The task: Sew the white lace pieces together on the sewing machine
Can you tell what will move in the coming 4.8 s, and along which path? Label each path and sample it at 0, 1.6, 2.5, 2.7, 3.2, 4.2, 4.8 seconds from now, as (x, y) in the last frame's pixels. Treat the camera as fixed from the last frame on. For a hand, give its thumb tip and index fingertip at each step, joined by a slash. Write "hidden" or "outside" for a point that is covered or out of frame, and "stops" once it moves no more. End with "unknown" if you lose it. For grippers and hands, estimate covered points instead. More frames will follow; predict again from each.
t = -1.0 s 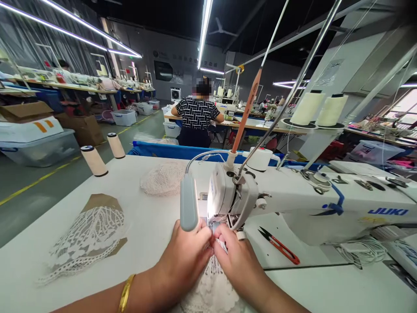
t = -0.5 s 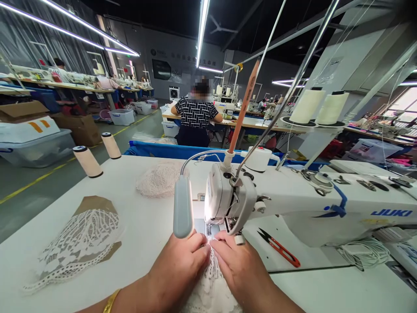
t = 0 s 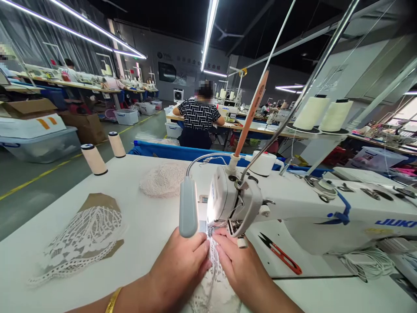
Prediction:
white lace piece: (214, 276) (214, 240) (213, 246) (214, 246) (212, 251) (214, 238) (213, 240)
left hand: (204, 254)/(209, 253) (198, 241)/(203, 243) (213, 267)/(205, 263) (211, 260)/(201, 262) (208, 268)/(212, 283) (211, 241)/(203, 253) (202, 259)/(209, 273)
right hand: (224, 243)/(210, 239) (228, 237)/(222, 238) (231, 237)/(226, 240) (231, 237)/(226, 241) (221, 274)/(226, 289) (225, 243)/(214, 247) (230, 268)/(211, 270)

